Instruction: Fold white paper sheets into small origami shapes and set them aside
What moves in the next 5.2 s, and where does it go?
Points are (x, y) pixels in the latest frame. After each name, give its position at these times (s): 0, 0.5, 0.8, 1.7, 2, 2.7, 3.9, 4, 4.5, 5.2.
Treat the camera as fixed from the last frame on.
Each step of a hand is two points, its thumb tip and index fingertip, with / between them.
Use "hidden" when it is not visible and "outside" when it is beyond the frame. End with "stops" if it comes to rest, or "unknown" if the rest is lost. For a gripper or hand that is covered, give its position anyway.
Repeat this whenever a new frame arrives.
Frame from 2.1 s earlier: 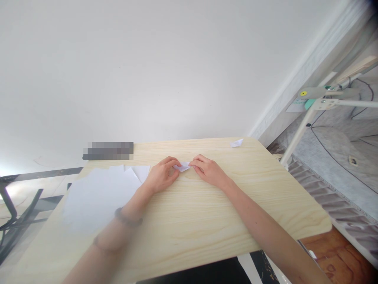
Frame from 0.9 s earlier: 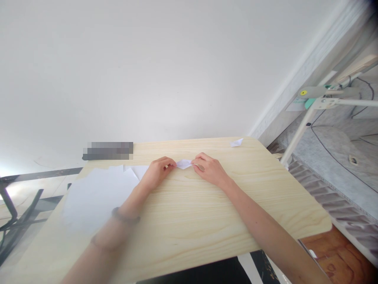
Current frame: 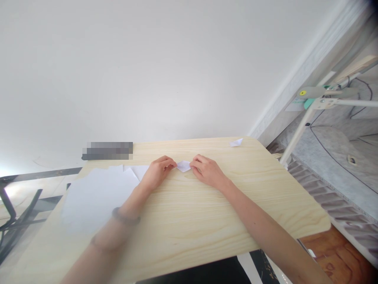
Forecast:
left hand: (174, 166)/(177, 168) (177, 170)/(183, 172) (177, 171)/(184, 172) (175, 168)/(178, 164) (176, 170)/(180, 164) (178, 171)/(181, 167) (173, 164)/(173, 162) stops
right hand: (195, 168)/(191, 169) (194, 168)/(189, 169) (194, 168)/(188, 170) (197, 166)/(190, 162) (196, 167)/(189, 166) (194, 169)/(186, 168) (197, 163)/(191, 160) (196, 163)/(190, 161) (195, 164)/(189, 161) (196, 161)/(193, 160)

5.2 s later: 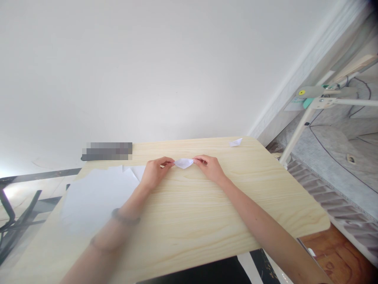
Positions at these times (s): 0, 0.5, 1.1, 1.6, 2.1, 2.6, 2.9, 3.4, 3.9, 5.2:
white origami paper boat: (184, 163) (184, 163) (210, 150) (240, 152) (242, 151) (242, 151) (242, 151) (242, 151) (242, 151) (241, 147)
left hand: (173, 163)/(174, 163) (173, 164)/(174, 165) (177, 167)/(178, 166) (178, 168)/(180, 168) (178, 169)/(180, 168) (183, 170)/(186, 167) (182, 170)/(186, 168) unknown
right hand: (196, 161)/(192, 160) (195, 162)/(193, 163) (222, 148)/(219, 148) (253, 151)/(250, 151) (252, 144)/(251, 143) (233, 143)/(232, 141) (236, 138)/(234, 138) (237, 138)/(237, 133) (234, 140)/(232, 135) (238, 151)/(238, 144)

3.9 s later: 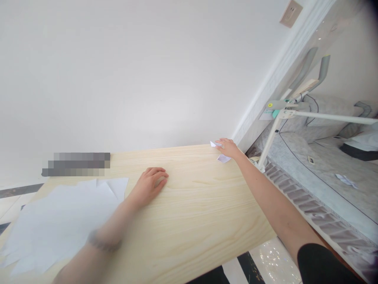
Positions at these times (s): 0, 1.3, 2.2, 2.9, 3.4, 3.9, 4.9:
white paper sheet: hidden hidden (101, 209) (94, 215) (94, 215) (83, 223) (164, 176)
left hand: (166, 181)/(169, 177) (166, 181)/(169, 178) (125, 191)/(126, 183) (113, 209)/(119, 199) (118, 203)/(120, 196) (120, 191)/(121, 191) (155, 171)/(156, 169)
right hand: (217, 147)/(215, 142) (221, 157)/(221, 151) (168, 178)/(165, 173) (168, 178)/(163, 174) (168, 178)/(163, 175) (168, 178)/(164, 174) (175, 173)/(174, 175)

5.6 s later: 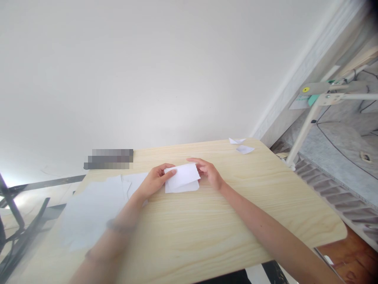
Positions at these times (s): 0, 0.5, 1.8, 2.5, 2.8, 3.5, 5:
white paper sheet: (182, 177) (183, 178) (183, 178) (183, 181) (185, 185) (184, 183) (191, 183)
right hand: (200, 167)/(188, 161) (191, 168)/(189, 167) (192, 170)/(189, 167) (188, 170)/(186, 170) (187, 174)/(186, 174) (197, 172)/(195, 175) (195, 171)/(192, 173)

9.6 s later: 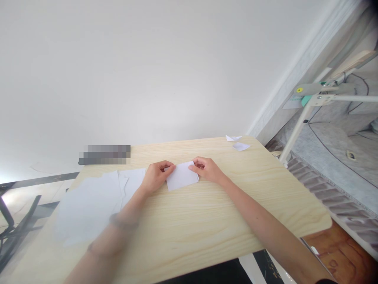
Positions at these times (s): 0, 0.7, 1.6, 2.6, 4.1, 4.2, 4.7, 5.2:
white paper sheet: (182, 175) (181, 176) (181, 177) (179, 184) (179, 187) (179, 188) (178, 184) (181, 178)
left hand: (175, 167)/(175, 171) (176, 172)/(179, 168) (176, 172)/(180, 167) (179, 171)/(178, 172) (180, 174)/(178, 182) (180, 175)/(179, 181) (179, 170)/(174, 182) (171, 170)/(179, 171)
right hand: (192, 168)/(192, 169) (189, 173)/(182, 169) (191, 174)/(182, 172) (185, 172)/(184, 173) (194, 176)/(193, 180) (193, 176)/(193, 180) (192, 173)/(195, 177) (194, 168)/(195, 172)

